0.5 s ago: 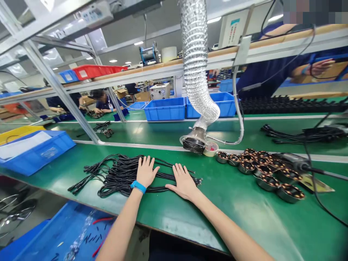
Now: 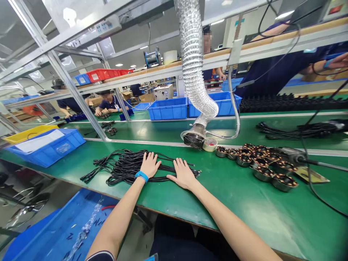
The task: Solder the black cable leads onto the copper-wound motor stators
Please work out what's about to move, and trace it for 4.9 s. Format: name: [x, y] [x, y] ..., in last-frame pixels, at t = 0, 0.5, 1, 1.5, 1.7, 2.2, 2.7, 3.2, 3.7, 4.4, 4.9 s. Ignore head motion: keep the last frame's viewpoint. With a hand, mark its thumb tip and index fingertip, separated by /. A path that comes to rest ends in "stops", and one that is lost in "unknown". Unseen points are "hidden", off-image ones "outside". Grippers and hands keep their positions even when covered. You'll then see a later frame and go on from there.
thin silver solder wire: hidden hidden hidden hidden hidden [157, 110] [149, 117] [151, 120] [160, 122] [159, 119] [173, 119]
left hand: [160, 162]/[158, 155] [161, 161]/[159, 155] [161, 156]/[159, 151] [166, 111]/[162, 110] [176, 135]/[176, 136] [173, 148]/[178, 156] [158, 142]/[162, 148] [158, 145]/[152, 140] [191, 168]/[185, 171] [185, 165]/[179, 170] [190, 172]/[192, 170]

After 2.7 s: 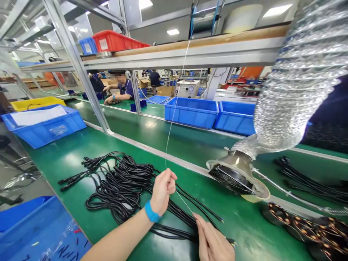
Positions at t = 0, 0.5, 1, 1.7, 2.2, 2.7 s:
thin silver solder wire: [170, 130] [168, 136] [181, 143] [171, 139] [182, 144] [173, 141]
left hand: [171, 169]/[176, 179] [170, 174]/[163, 162] [223, 244]/[207, 236] [209, 225]/[196, 228] [219, 249]/[224, 247] [211, 230]/[208, 229]
right hand: [199, 227]/[195, 213] [204, 227]/[195, 217] [229, 255]/[214, 242] [233, 257]/[218, 244] outside/[219, 253] [236, 258]/[223, 243]

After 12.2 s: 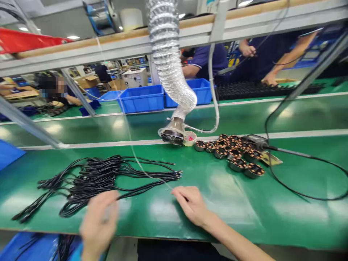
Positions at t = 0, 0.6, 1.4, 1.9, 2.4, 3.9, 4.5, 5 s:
thin silver solder wire: [129, 134] [131, 153] [142, 155] [146, 154] [127, 116] [123, 107] [127, 111] [126, 104]
gray soldering iron: [275, 149] [275, 149] [301, 161] [276, 188] [238, 189] [180, 166] stops
copper-wound motor stator: [253, 171] [253, 171] [253, 171] [263, 175] [225, 183] [174, 167] stops
right hand: [176, 192]/[173, 198] [282, 156]/[271, 157] [308, 156]/[305, 158] [260, 177]/[259, 168] [225, 184]/[226, 175] [176, 170]/[173, 161] stops

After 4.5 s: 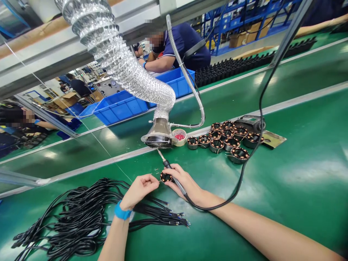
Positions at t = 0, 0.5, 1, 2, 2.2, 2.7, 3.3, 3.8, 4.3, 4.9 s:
thin silver solder wire: [87, 129] [83, 121] [95, 122] [87, 126] [87, 122] [87, 121] [82, 119] [86, 124] stops
gray soldering iron: [174, 176] [173, 173] [173, 174] [162, 174] [161, 174] [154, 180] [160, 176] [179, 172] [177, 176] [180, 170]
copper-wound motor stator: [166, 177] [166, 178] [166, 176] [157, 174] [155, 174] hidden hidden [163, 176] stops
single black cable: [122, 183] [122, 183] [119, 184] [114, 188] [115, 186] [119, 186] [119, 185] [121, 185] stops
left hand: [160, 181]/[159, 185] [156, 174]/[159, 181] [161, 203]/[158, 202] [151, 177]/[154, 177] [151, 176]/[153, 177] [158, 185]/[157, 189] [154, 176]/[154, 181] [152, 170]/[154, 174] stops
right hand: [168, 182]/[163, 172] [168, 182]/[162, 172] [167, 181]/[162, 172] [156, 173]/[150, 168] [156, 175]/[151, 171] [151, 180]/[142, 175] [158, 177]/[149, 172] [168, 166]/[162, 169] [166, 169]/[161, 174] [170, 164]/[164, 169]

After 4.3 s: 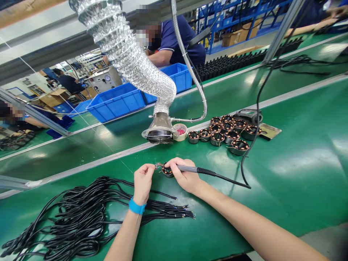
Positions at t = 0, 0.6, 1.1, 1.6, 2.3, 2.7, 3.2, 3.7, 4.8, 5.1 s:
gray soldering iron: [184, 168] [186, 163] [184, 164] [165, 167] [174, 166] [186, 169] [188, 166] [175, 168] [167, 170] [171, 166]
right hand: [171, 162]/[165, 168] [175, 157]/[168, 163] [172, 158]/[167, 163] [160, 167]/[150, 160] [167, 164]/[161, 158] [175, 166]/[169, 171] [176, 162]/[171, 167] [168, 165]/[162, 161] [164, 172]/[155, 166] [165, 168]/[159, 161]

